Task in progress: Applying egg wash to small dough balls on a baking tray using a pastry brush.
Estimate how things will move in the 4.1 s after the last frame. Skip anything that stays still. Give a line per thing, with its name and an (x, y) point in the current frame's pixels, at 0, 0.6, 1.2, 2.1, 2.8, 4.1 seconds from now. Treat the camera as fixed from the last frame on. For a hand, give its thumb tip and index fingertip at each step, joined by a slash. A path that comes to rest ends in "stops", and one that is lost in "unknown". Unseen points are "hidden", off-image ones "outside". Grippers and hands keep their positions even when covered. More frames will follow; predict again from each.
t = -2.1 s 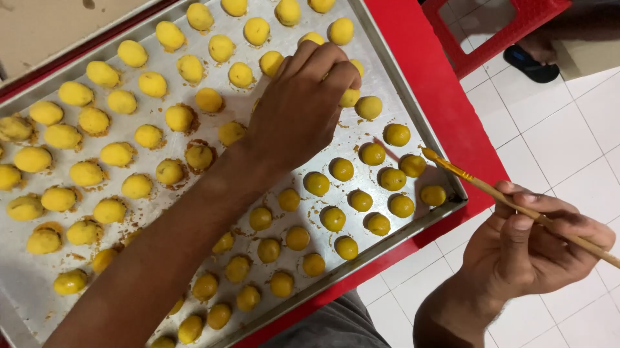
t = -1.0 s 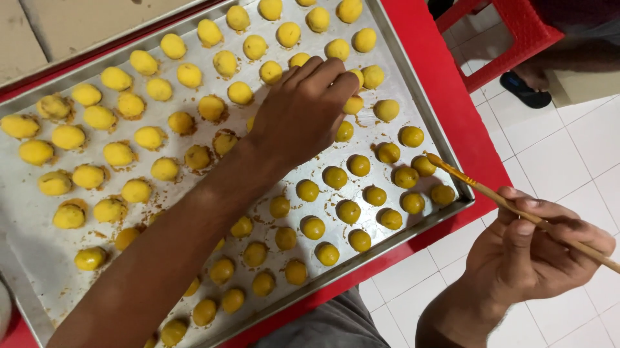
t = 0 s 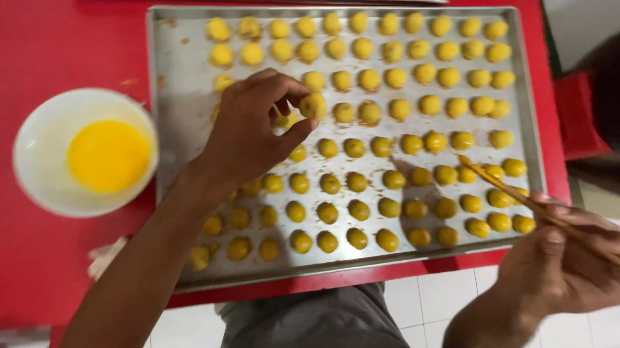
wooden-handled brush: (542, 212) (359, 144) (167, 101) (153, 98) (150, 72) (222, 139)
yellow dough ball: (312, 106) (134, 234) (117, 247) (118, 233) (127, 225) (137, 226)
left hand: (312, 121)/(306, 103) (140, 253)/(126, 225) (124, 261)/(114, 235) (122, 244)/(119, 221) (132, 237)/(125, 214) (154, 237)/(122, 224)
right hand: (554, 232)/(579, 226) (383, 147)/(382, 131) (152, 126)/(133, 127) (145, 127)/(130, 138) (148, 98)/(135, 79) (228, 149)/(220, 134)

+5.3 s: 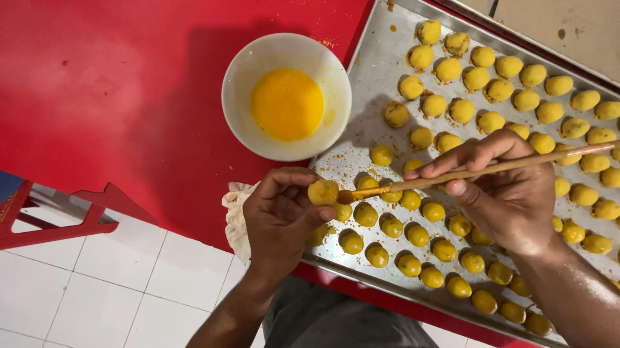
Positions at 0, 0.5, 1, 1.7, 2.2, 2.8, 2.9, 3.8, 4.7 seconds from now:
wooden-handled brush: (484, 170) (482, 169) (483, 171) (487, 174) (491, 173) (493, 177) (491, 177) (501, 177) (501, 176)
yellow dough ball: (323, 192) (337, 199) (325, 197) (338, 200) (333, 197) (342, 201) (338, 201) (339, 195) (334, 194)
left hand: (335, 212)/(310, 184) (350, 215)/(328, 188) (336, 213)/(312, 188) (349, 213)/(325, 190) (344, 212)/(319, 186) (351, 216)/(332, 190) (346, 217)/(327, 193) (349, 213)/(328, 189) (344, 212)/(320, 190)
right hand: (448, 182)/(464, 173) (443, 182)/(459, 172) (458, 181)/(472, 172) (449, 188)/(466, 176) (456, 183)/(472, 176) (456, 191)/(476, 176) (464, 188)/(482, 176) (467, 191)/(490, 173) (473, 188)/(499, 171)

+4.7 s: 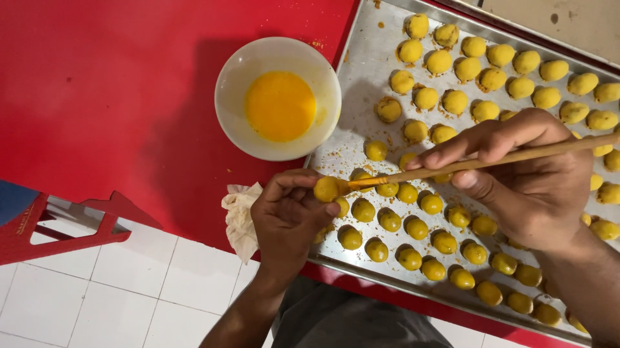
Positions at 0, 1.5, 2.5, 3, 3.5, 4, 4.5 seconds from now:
wooden-handled brush: (484, 161) (489, 167) (466, 117) (381, 91) (370, 64) (399, 60) (422, 84)
yellow dough ball: (327, 189) (331, 189) (325, 187) (310, 187) (311, 186) (306, 181) (309, 178)
left hand: (337, 206)/(313, 186) (341, 208)/(321, 180) (333, 203)/(316, 176) (318, 201)/(305, 175) (315, 202)/(302, 176) (312, 197)/(298, 171) (317, 193)/(301, 170)
right hand: (459, 175)/(481, 156) (462, 180)/(483, 163) (426, 125)/(446, 124) (348, 110)/(338, 109) (329, 95)/(326, 93) (378, 70)/(390, 65) (412, 87)/(420, 94)

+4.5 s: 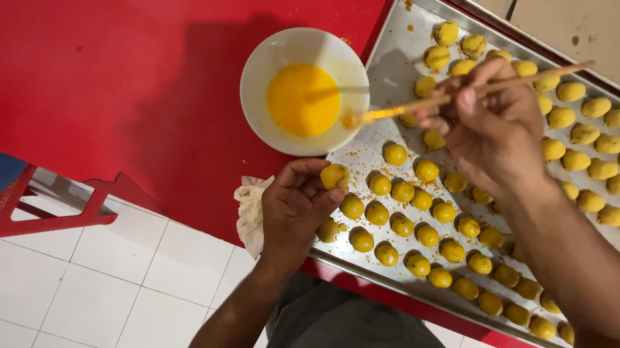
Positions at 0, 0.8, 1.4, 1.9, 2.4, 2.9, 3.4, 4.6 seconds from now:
wooden-handled brush: (470, 93) (501, 156) (501, 156) (502, 160) (510, 155) (511, 161) (517, 167) (533, 188)
yellow dough ball: (335, 177) (334, 174) (344, 182) (334, 176) (353, 185) (340, 180) (340, 174) (358, 189)
left hand: (343, 194)/(326, 169) (340, 191)/(323, 166) (354, 199)/(335, 172) (342, 192)/(321, 169) (360, 202)/(342, 177) (346, 197)/(326, 174) (344, 187)/(328, 165) (370, 206)/(352, 178)
right hand: (458, 95)/(467, 103) (454, 165)/(475, 160) (460, 165)/(489, 154) (447, 174)/(469, 164) (456, 170)/(487, 153) (478, 172)/(511, 155) (477, 181)/(504, 162) (501, 199)/(540, 179)

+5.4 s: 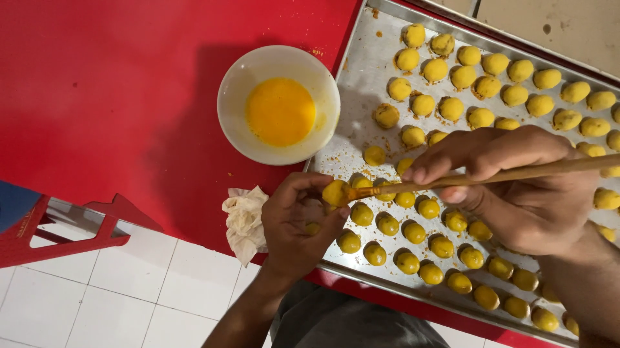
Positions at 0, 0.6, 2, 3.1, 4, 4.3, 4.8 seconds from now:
wooden-handled brush: (489, 177) (487, 190) (496, 183) (505, 206) (510, 174) (507, 216) (504, 201)
yellow dough ball: (336, 193) (331, 195) (328, 192) (330, 181) (344, 201) (332, 188) (337, 202)
left hand: (344, 207)/(327, 183) (341, 211)/(325, 185) (334, 209)/(323, 180) (330, 200)/(319, 173) (344, 218)/(337, 187) (332, 203)/(320, 180) (333, 213)/(331, 191)
right hand: (449, 194)/(471, 170) (452, 200)/(477, 183) (457, 196)/(486, 175) (459, 206)/(466, 210) (474, 184)/(499, 173) (471, 221)/(477, 221) (472, 208)/(499, 201)

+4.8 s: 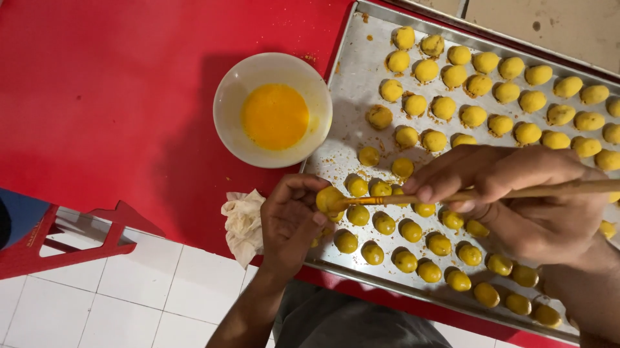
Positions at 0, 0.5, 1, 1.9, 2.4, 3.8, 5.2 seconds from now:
wooden-handled brush: (484, 193) (493, 177) (486, 216) (493, 188) (493, 207) (494, 204) (509, 197)
yellow dough ball: (330, 201) (339, 206) (325, 189) (329, 186) (332, 189) (329, 185) (351, 199)
left hand: (326, 212)/(324, 191) (332, 215)/(335, 191) (314, 199)/(315, 176) (314, 194)/(313, 180) (334, 206)/(326, 175) (333, 207)/(316, 177) (355, 210)/(339, 184)
right hand: (457, 202)/(477, 193) (468, 183)/(499, 173) (457, 220)/(465, 218) (466, 192)/(493, 179) (459, 212)/(473, 212) (467, 209)/(476, 205) (485, 203)/(509, 193)

